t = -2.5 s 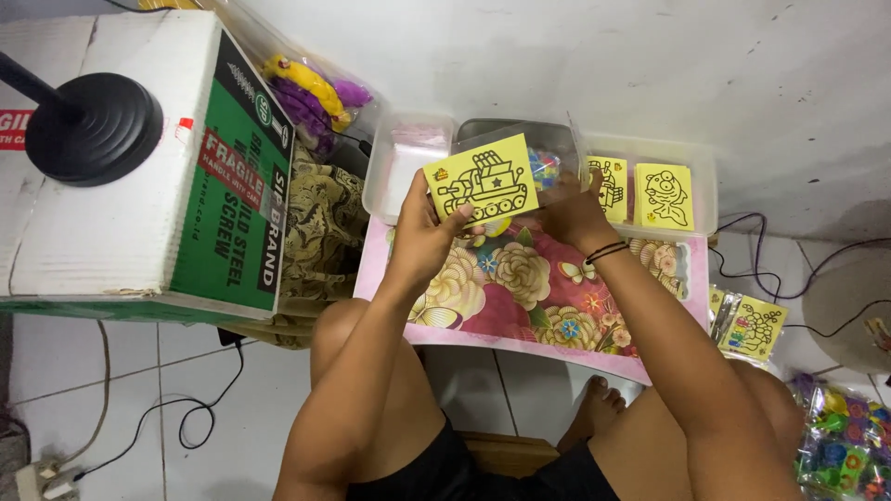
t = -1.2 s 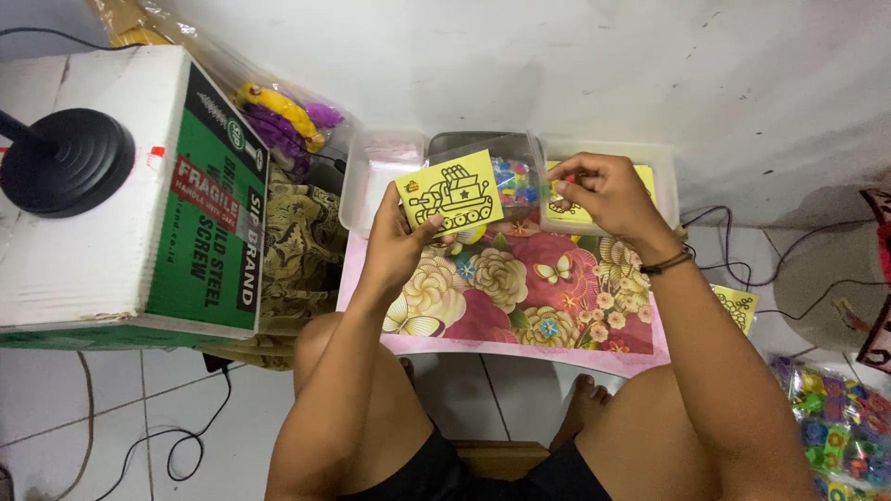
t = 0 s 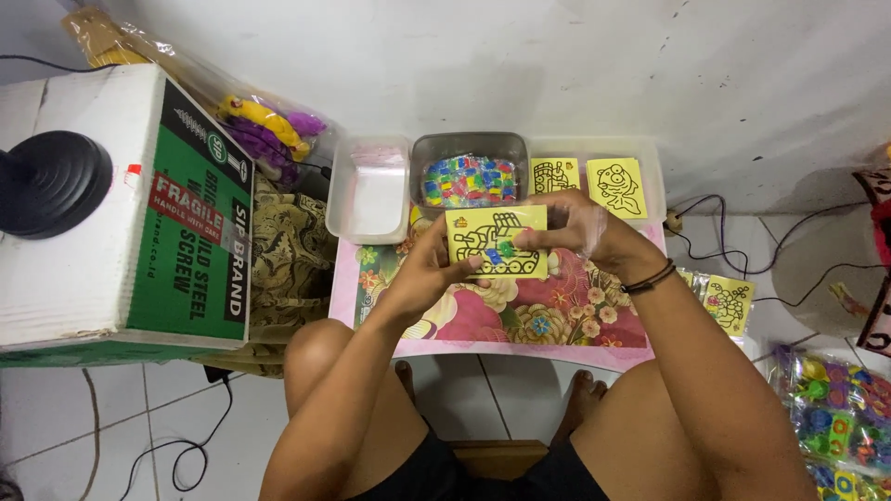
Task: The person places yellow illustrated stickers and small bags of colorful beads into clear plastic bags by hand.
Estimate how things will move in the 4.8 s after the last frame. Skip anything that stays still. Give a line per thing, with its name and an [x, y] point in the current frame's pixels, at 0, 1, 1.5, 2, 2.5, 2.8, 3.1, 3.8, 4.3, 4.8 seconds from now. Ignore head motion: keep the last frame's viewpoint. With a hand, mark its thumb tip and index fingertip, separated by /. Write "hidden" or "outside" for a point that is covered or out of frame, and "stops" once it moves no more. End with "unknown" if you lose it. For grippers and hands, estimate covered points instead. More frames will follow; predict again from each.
yellow tank sticker in clear bag: [497, 242] [495, 243] [498, 244] [495, 241] [457, 204] [474, 203] [502, 222] [485, 256] [495, 250] [504, 258]
small packet of colorful beads: [504, 250] [491, 234] [486, 228] [476, 227] [437, 199] [453, 204] [482, 236] [473, 275] [485, 270] [496, 277]
left hand: [479, 261]/[473, 214] [476, 247]/[473, 214] [474, 240]/[480, 217] [468, 236]/[474, 210] [427, 214]/[428, 198] [445, 216]/[450, 206] [446, 219]/[452, 207] [441, 221]/[428, 213] [447, 223]/[435, 190] [448, 229]/[457, 223]
right hand: [517, 246]/[509, 220] [519, 233]/[522, 237] [517, 226]/[520, 239] [512, 229]/[516, 232] [499, 253]/[501, 227] [504, 213]/[502, 208] [531, 221]/[536, 219] [536, 206]/[522, 208] [535, 210]/[529, 203] [544, 208]/[527, 205]

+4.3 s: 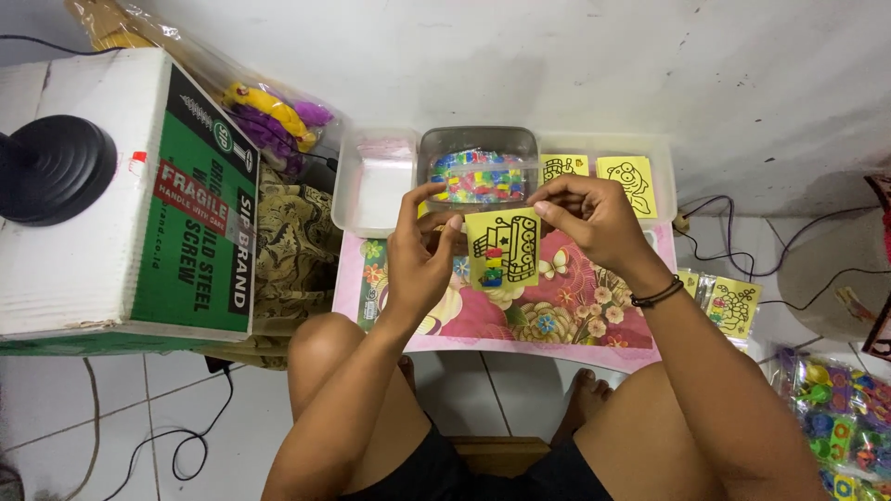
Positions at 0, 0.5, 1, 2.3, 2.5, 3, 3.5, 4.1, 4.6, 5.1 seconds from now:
yellow tank sticker in clear bag: [503, 248] [512, 256] [512, 244] [506, 236] [513, 233] [507, 247] [499, 244] [536, 230] [537, 258] [551, 260]
small packet of colorful beads: [491, 267] [503, 275] [504, 264] [498, 252] [506, 251] [499, 269] [491, 265] [528, 250] [529, 279] [542, 282]
left hand: [455, 219]/[444, 185] [456, 225]/[465, 219] [461, 234]/[472, 210] [461, 220]/[466, 199] [472, 219]/[456, 190] [473, 233]/[459, 192] [469, 227]/[455, 192] [463, 219]/[468, 214] [488, 249]/[490, 248] [498, 239]/[498, 254]
right hand: [544, 208]/[537, 201] [554, 207]/[537, 203] [559, 213]/[538, 204] [541, 203]/[536, 203] [545, 198]/[538, 203] [532, 198]/[529, 211] [529, 227]/[530, 153] [563, 207]/[558, 164] [566, 233]/[560, 194] [580, 237]/[577, 199]

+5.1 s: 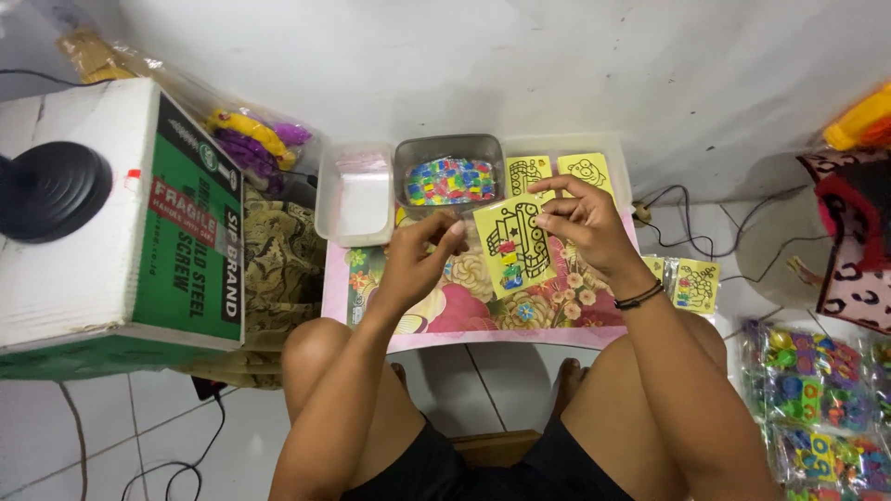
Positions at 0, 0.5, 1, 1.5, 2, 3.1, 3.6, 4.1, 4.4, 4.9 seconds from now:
yellow tank sticker in clear bag: [515, 244] [715, 229] [772, 411] [720, 444] [713, 438] [710, 452] [715, 453] [720, 447] stops
small packet of colorful beads: [510, 264] [690, 246] [754, 412] hidden hidden hidden hidden hidden hidden hidden
left hand: [463, 227]/[466, 241] [484, 262]/[484, 253] [492, 286]/[489, 274] [476, 284]/[475, 275] [482, 283]/[479, 275] [497, 285]/[498, 277] stops
right hand: [539, 220]/[533, 186] [755, 233]/[788, 198] [809, 422]/[812, 415] [740, 458]/[755, 448] [726, 444]/[749, 437] [724, 471]/[730, 475] [724, 479]/[732, 475] [711, 473]/[753, 456] [721, 477]/[752, 451] [739, 461]/[750, 442]

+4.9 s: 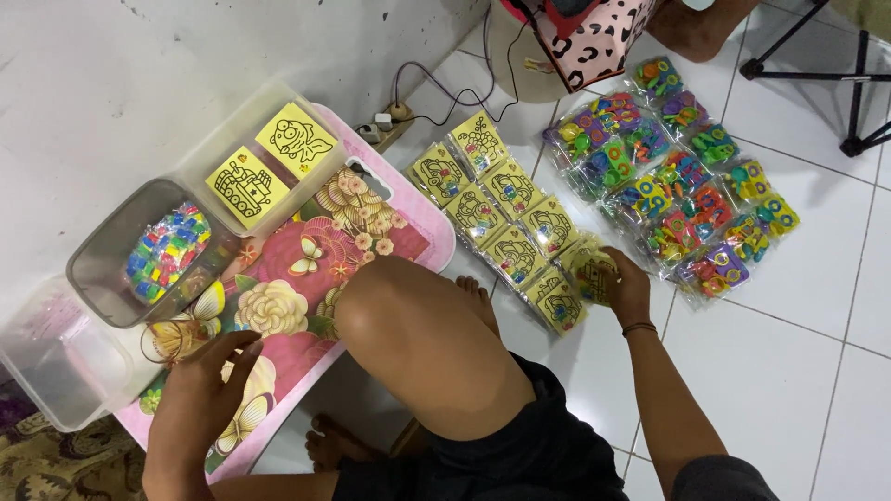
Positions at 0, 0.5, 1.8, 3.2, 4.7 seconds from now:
yellow tank sticker in clear bag: [590, 273] [588, 266] [572, 255] [585, 266] hidden
left hand: [256, 353]/[255, 341] [253, 353]/[253, 341] [541, 242]/[557, 238] [542, 247]/[544, 246] [102, 385]/[110, 371]
right hand: [605, 273]/[602, 252] [596, 265]/[604, 244] [587, 245]/[595, 233] [598, 255]/[610, 249] [92, 322]/[59, 311]

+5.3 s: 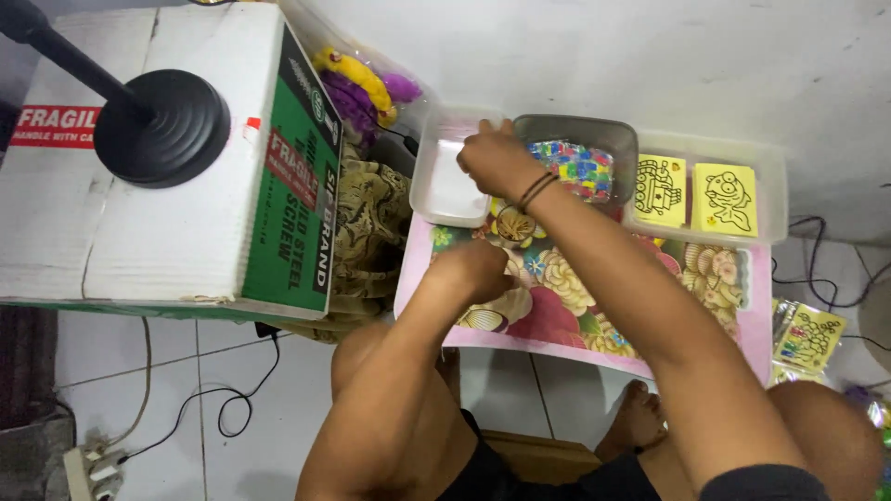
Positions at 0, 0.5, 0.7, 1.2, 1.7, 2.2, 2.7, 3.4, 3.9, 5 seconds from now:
empty clear plastic bag: hidden hidden [459, 169] [563, 178] [657, 220] [642, 218] [645, 242] [658, 245] [649, 239] [653, 222]
left hand: [512, 282]/[491, 279] [511, 283]/[491, 280] [513, 283]/[493, 279] [544, 228]/[519, 230] [639, 226]/[633, 230] [622, 218]/[614, 224] [633, 248]/[626, 242] [632, 258]/[625, 245] [633, 260]/[636, 244] [634, 250]/[623, 242]
right hand: [477, 173]/[472, 174] [463, 183]/[454, 181] [469, 179]/[461, 174] [567, 150]/[561, 137] [645, 246]/[636, 243] [674, 232]/[662, 224] [664, 239]/[664, 232] [692, 254]/[671, 247] [659, 242]/[651, 248] [678, 220]/[685, 230]

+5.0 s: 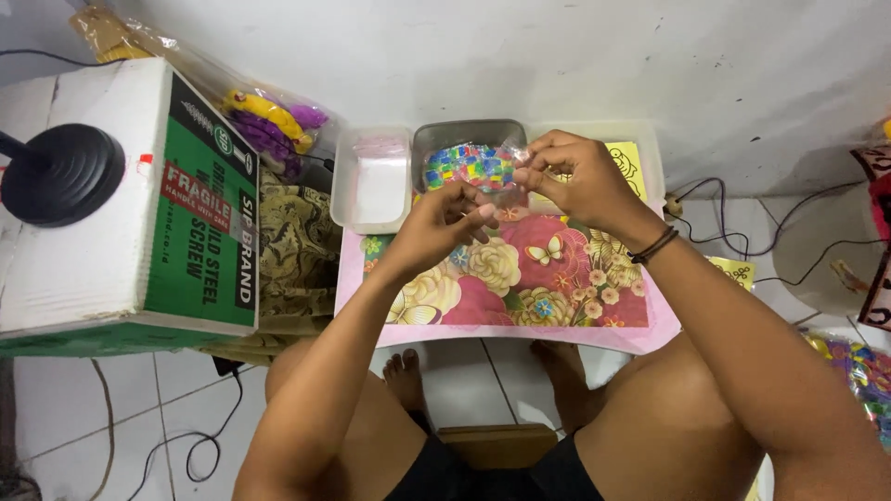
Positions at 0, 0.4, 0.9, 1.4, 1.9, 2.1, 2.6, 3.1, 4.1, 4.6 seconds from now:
empty clear plastic bag: [503, 185] [527, 203] [542, 198] [522, 201] [518, 175] [519, 171] [505, 171] [505, 171] [499, 189] [499, 209]
yellow tank sticker: [554, 167] [554, 167] [554, 167] [554, 167] [554, 167] [564, 166] [565, 162] [599, 127] [565, 156] [535, 185]
left hand: [491, 212]/[487, 208] [512, 223]/[509, 231] [510, 226]/[503, 222] [491, 204]/[488, 208] [483, 192]/[481, 199] [487, 191]/[485, 197] [471, 189]/[467, 193] [475, 188]/[471, 191] [479, 190]/[479, 203] [492, 205]/[490, 216]
right hand: [519, 179]/[530, 188] [543, 171]/[555, 213] [606, 139]/[597, 173] [614, 186]/[637, 170] [578, 176]/[597, 170] [575, 186]/[595, 154] [592, 174]/[592, 170] [655, 84]/[628, 78] [605, 108]/[590, 100] [549, 138]/[563, 127]

